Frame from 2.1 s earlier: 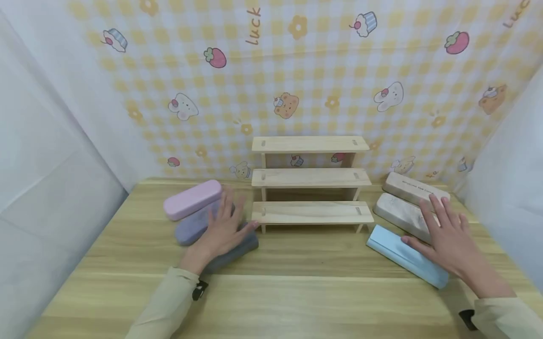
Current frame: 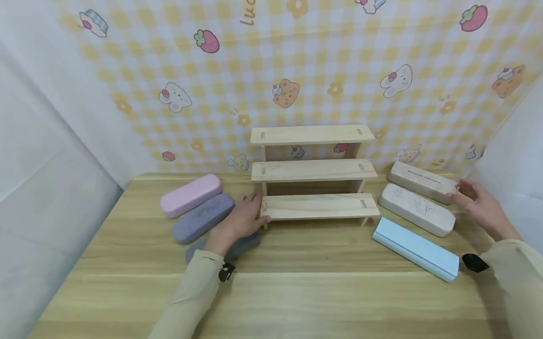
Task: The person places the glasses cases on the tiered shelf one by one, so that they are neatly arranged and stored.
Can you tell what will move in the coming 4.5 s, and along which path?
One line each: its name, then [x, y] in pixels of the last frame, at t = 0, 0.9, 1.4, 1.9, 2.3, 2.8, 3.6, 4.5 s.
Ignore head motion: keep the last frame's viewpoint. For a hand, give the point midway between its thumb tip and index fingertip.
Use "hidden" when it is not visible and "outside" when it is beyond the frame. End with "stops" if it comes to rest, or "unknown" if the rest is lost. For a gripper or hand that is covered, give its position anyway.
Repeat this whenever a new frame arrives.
beige glasses case with lettering: [423, 183] [423, 183] [423, 181] [423, 182] [425, 181] [427, 174] [442, 154] [417, 133]
right hand: [457, 185] [450, 188] [442, 188] [442, 190] [446, 187] [448, 178] [467, 163] [443, 136]

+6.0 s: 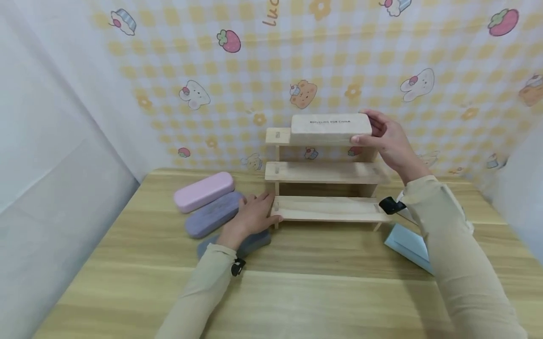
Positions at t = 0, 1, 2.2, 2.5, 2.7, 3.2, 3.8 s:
beige glasses case with lettering: [331, 128] [302, 128] stops
right hand: [353, 124] [323, 120] [316, 125] [316, 124] [319, 123] [323, 119] [351, 123]

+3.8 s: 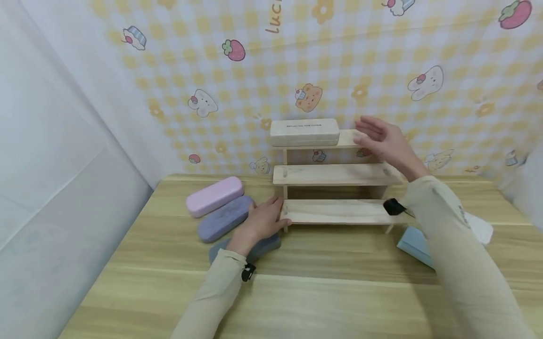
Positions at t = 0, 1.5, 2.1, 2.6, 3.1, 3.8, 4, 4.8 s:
white patterned glasses case: [475, 226] [475, 226] [475, 226] [475, 226] [448, 222] stops
right hand: [358, 125] [482, 204] [489, 211] [484, 213] [469, 216] [463, 217] stops

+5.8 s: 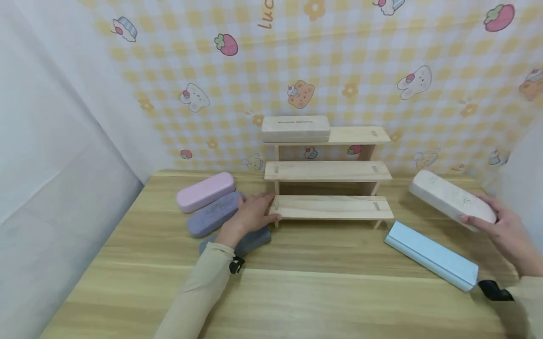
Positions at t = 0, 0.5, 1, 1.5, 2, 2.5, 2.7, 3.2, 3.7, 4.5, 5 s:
white patterned glasses case: [452, 200] [447, 163] [407, 144] [391, 134] [377, 130] [371, 126] [371, 125] [367, 127] stops
right hand: [464, 202] [462, 163] [422, 142] [405, 132] [389, 127] [382, 124] [381, 123] [377, 125] [374, 126] [380, 127] [383, 127]

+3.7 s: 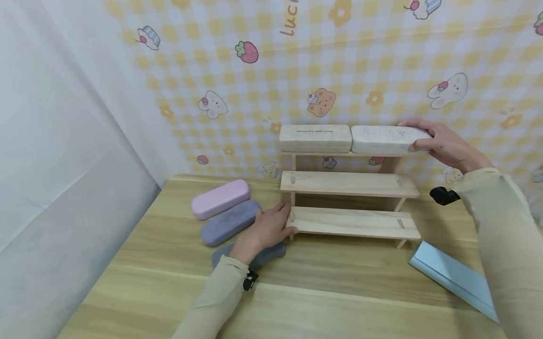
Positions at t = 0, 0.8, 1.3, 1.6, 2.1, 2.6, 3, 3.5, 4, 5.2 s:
right hand: [401, 136] [407, 137] [411, 137] [413, 137] [420, 135] [459, 170] [502, 210] [523, 254] [541, 273] [496, 285]

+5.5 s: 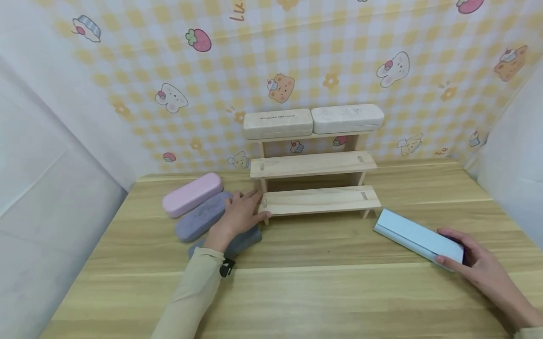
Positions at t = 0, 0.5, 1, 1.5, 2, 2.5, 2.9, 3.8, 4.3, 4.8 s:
light blue glasses case: [419, 239] [419, 239] [419, 238] [423, 237] [424, 235] [431, 229] [422, 218] [368, 195] [339, 180] [306, 171]
right hand: [438, 243] [435, 244] [434, 244] [439, 241] [440, 239] [449, 235] [441, 223] [386, 200] [354, 183] [319, 171]

